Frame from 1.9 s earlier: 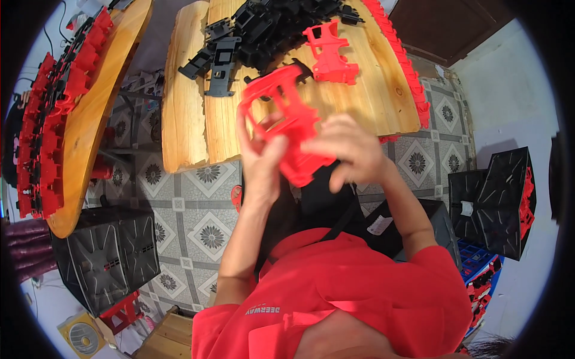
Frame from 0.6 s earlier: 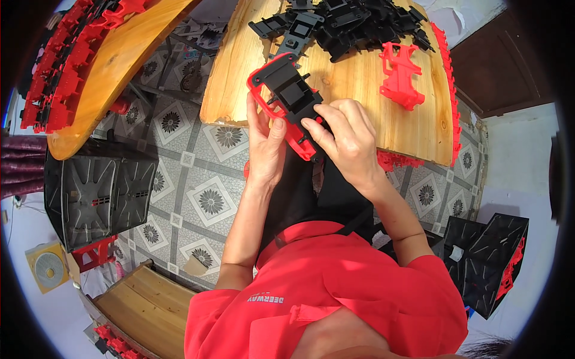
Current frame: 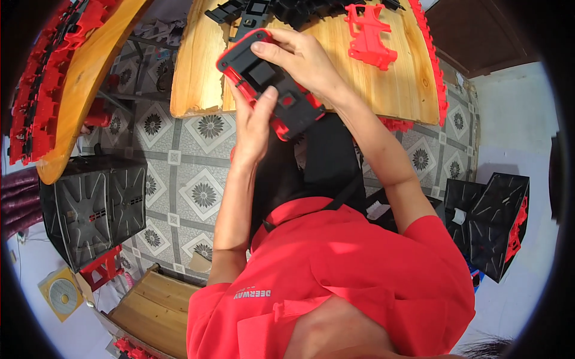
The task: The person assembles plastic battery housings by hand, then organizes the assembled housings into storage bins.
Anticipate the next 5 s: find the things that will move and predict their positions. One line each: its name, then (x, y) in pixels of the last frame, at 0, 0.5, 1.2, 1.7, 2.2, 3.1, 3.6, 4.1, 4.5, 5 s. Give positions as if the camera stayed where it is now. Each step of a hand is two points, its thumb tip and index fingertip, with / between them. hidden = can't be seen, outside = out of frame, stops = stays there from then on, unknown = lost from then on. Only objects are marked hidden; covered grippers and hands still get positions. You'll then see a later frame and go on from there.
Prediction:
red plastic housing: (268, 88) (156, 61) (72, 49) hidden hidden hidden hidden hidden hidden hidden
black plastic base plate: (271, 85) (155, 57) hidden hidden hidden hidden hidden hidden hidden hidden
red plastic housing: (369, 37) (369, 37) (369, 37) (324, 56) (276, 82) (262, 85) (259, 94) (261, 90) (292, 67) (258, 27)
black plastic base plate: hidden hidden hidden hidden outside (345, 55) (268, 71) (266, 92) (293, 69) (259, 23)
left hand: (272, 92)/(238, 69) (152, 68)/(115, 81) (82, 35)/(64, 58) (330, 60)/(305, 41) (232, 79)/(268, 69) (245, 90)/(227, 67) (258, 94)/(229, 68) (247, 96)/(246, 70) (286, 68)/(272, 45) (249, 22)/(249, 7)
right hand: (258, 52)/(252, 43) (282, 99)/(292, 33) (376, 55)/(396, 42) (358, 45)/(357, 34) (366, 2)/outside (354, 68)/(360, 58) (284, 95)/(301, 85) (300, 91)/(313, 60) (317, 93)/(319, 58) (348, 30)/(315, 4)

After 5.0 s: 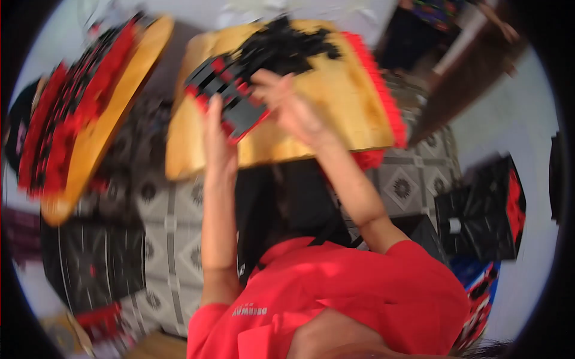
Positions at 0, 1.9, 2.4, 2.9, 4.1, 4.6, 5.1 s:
empty black storage bin: (418, 233) (418, 233) (418, 233) (418, 233) (446, 234) (441, 249) (421, 281)
left hand: (220, 97)/(220, 86) (67, 129)/(75, 134) (77, 88)/(68, 104) (66, 178)/(55, 199) (315, 146)/(324, 130) (312, 145)/(317, 129) (312, 153)/(322, 134)
right hand: (282, 91)/(262, 77) (305, 175)/(299, 164) (366, 201)/(377, 189) (411, 267)/(421, 273) (395, 271)/(409, 265) (393, 274)/(407, 266) (384, 322)/(368, 324)

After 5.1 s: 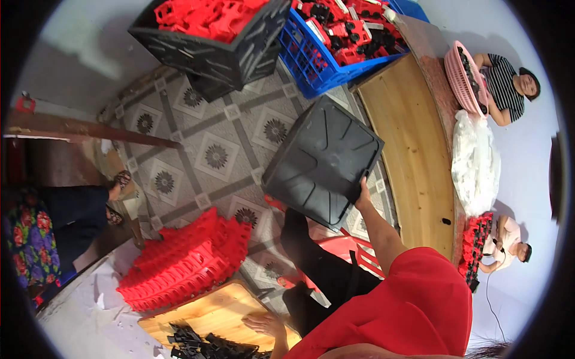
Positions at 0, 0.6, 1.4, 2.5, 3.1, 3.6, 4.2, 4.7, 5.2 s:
empty black storage bin: (322, 162) (311, 152) (384, 124) hidden outside hidden hidden (16, 210) (20, 231)
left hand: (262, 313)/(246, 315) (258, 304)/(239, 300) (214, 244)/(198, 237) outside/(151, 347) outside outside (85, 321)/(93, 321) (65, 272)/(74, 277) (56, 266)/(63, 269)
right hand: (360, 177)/(359, 181) (332, 157)/(335, 154) (474, 128)/(466, 113) unknown

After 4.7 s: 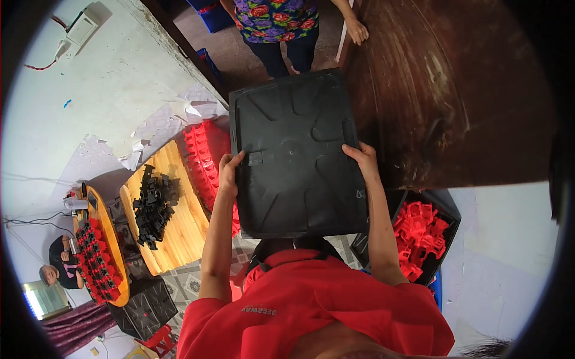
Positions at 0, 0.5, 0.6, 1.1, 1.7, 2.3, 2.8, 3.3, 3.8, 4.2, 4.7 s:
empty black storage bin: (298, 154) (286, 115) (286, 108) (293, 95) (277, 107) (256, 117) (222, 164) (214, 263) (220, 352) outside outside
left hand: (242, 152)/(238, 159) (241, 116)/(239, 122) (244, 111)/(241, 116) (263, 108)/(254, 115) (258, 131)/(249, 141) (244, 152)/(237, 160) (224, 220)/(220, 217) (247, 296)/(243, 295) (281, 357)/(277, 353) outside outside
right hand: (344, 145)/(342, 145) (327, 96)/(327, 98) (325, 89)/(327, 89) (325, 61)/(326, 66) (297, 62)/(298, 66) (274, 63)/(275, 67) (253, 124)/(248, 113) (211, 249)/(193, 238) outside outside outside

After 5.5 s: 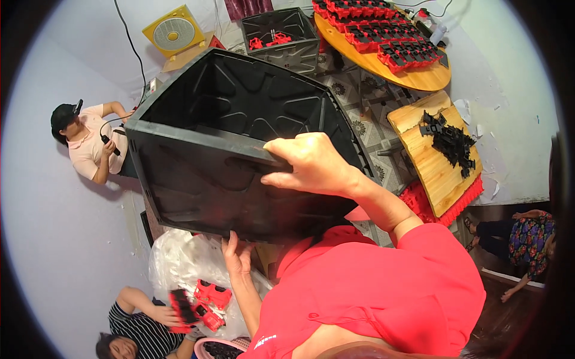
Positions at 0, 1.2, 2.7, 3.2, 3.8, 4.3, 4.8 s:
empty black storage bin: (247, 148) (281, 97) (270, 102) stops
left hand: (231, 232)/(228, 222) (246, 128)/(239, 126) (256, 179)/(251, 180) (250, 171)/(246, 169) (266, 172)/(263, 168) (278, 166)/(273, 161) (282, 128)/(277, 122)
right hand: (269, 178)/(271, 152) (297, 77)/(300, 76) (298, 150)/(300, 149) (332, 183)/(333, 183) (333, 212)/(336, 210) (337, 211)/(339, 208) (343, 205)/(343, 204)

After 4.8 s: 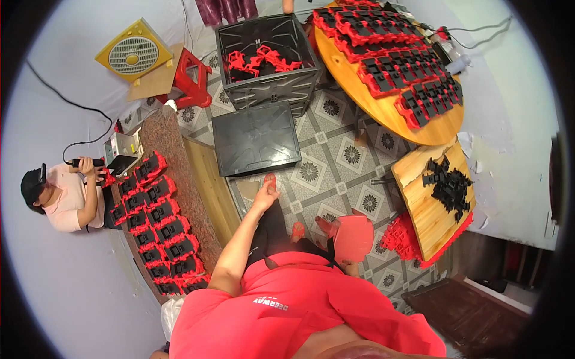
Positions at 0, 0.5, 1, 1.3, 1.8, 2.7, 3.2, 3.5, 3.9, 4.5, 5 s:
empty black storage bin: (256, 139) (258, 145) (261, 151) (259, 147) (258, 148) (273, 155) (266, 134) (260, 111) (241, 51) (246, 35) (250, 24)
red plastic chair: (349, 238) (338, 223) (341, 226) (342, 228) (349, 234) (355, 233) stops
left hand: (278, 193)/(270, 181) (251, 166)/(253, 181) (252, 168)/(258, 171) (253, 169)/(254, 170) (256, 169)/(253, 170) (257, 193)/(255, 191) (246, 138)/(244, 137) (209, 31)/(212, 35) outside (163, 50)/(165, 51) (186, 38)/(185, 27)
right hand: (339, 263)/(339, 260) (315, 228)/(317, 224) (319, 237)/(322, 234) (320, 233)/(321, 231) (340, 239)/(340, 235) (321, 214)/(332, 190) (334, 176)/(349, 166) (340, 70)/(357, 53) outside (329, 13)/(342, 10) (317, 8)/(325, 8)

